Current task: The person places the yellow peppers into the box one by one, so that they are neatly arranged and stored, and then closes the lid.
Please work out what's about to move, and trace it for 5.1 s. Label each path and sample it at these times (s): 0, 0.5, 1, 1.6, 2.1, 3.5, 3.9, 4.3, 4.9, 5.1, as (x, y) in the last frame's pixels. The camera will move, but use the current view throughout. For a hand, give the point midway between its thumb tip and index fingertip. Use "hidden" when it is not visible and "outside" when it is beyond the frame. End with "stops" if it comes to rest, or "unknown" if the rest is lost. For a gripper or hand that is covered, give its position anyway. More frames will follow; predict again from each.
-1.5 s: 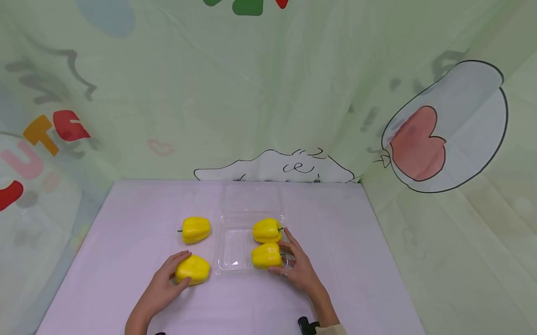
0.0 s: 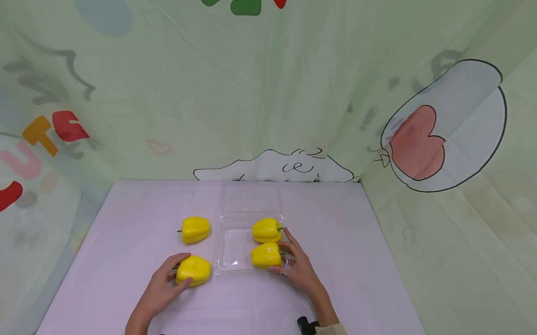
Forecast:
yellow bell pepper: (194, 271) (196, 262) (200, 256) (220, 251) (231, 251) (236, 253) stops
left hand: (206, 264) (207, 256) (211, 252) (231, 248) (242, 249) (247, 250) stops

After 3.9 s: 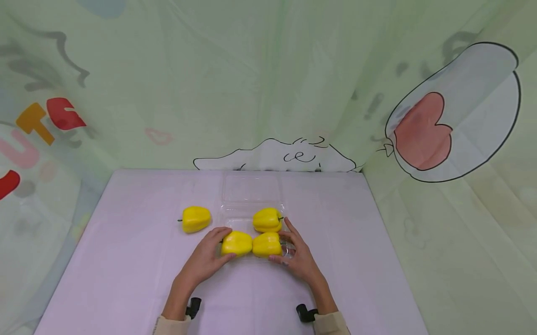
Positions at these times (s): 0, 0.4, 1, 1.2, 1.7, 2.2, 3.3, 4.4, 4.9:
left hand: (247, 243) (247, 243) (246, 243) (245, 243) (246, 244) (246, 244) (247, 243) (216, 221) (205, 216)

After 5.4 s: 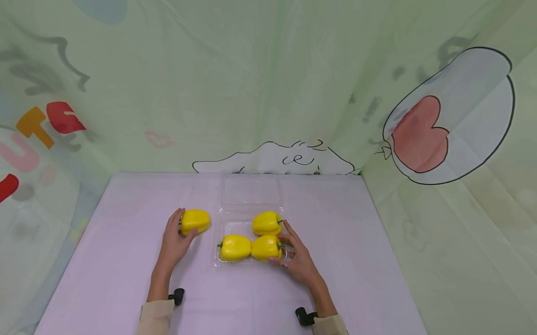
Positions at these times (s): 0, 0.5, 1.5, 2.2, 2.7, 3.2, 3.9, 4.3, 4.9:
yellow bell pepper: (196, 221) (196, 221) (195, 222) (197, 217) (219, 219) (233, 221) stops
left hand: (204, 218) (204, 218) (204, 219) (206, 216) (228, 218) (241, 220) (246, 219) stops

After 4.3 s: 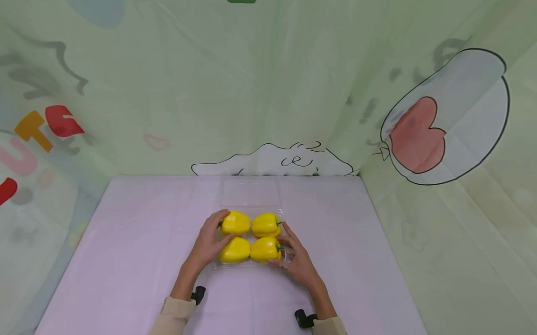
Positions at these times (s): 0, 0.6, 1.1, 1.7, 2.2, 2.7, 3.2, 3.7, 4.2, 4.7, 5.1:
left hand: (245, 223) (245, 221) (244, 222) (244, 222) (244, 222) (244, 223) (245, 224) (245, 223) (245, 224) (235, 212) (228, 202)

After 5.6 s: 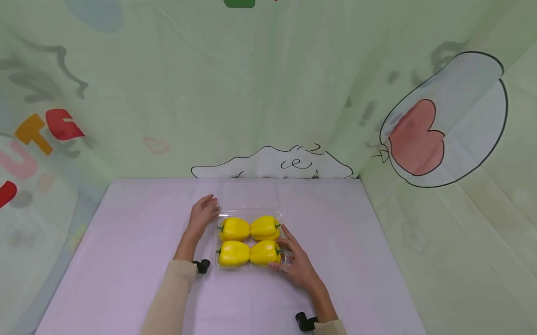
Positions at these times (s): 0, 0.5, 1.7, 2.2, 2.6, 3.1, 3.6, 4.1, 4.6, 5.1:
left hand: (227, 199) (231, 203) (230, 200) (227, 210) (221, 231) (228, 260) (228, 261) (229, 269) stops
right hand: (283, 252) (282, 252) (283, 252) (283, 253) (284, 249) (285, 253) (285, 254) (285, 253) (296, 251) (297, 265)

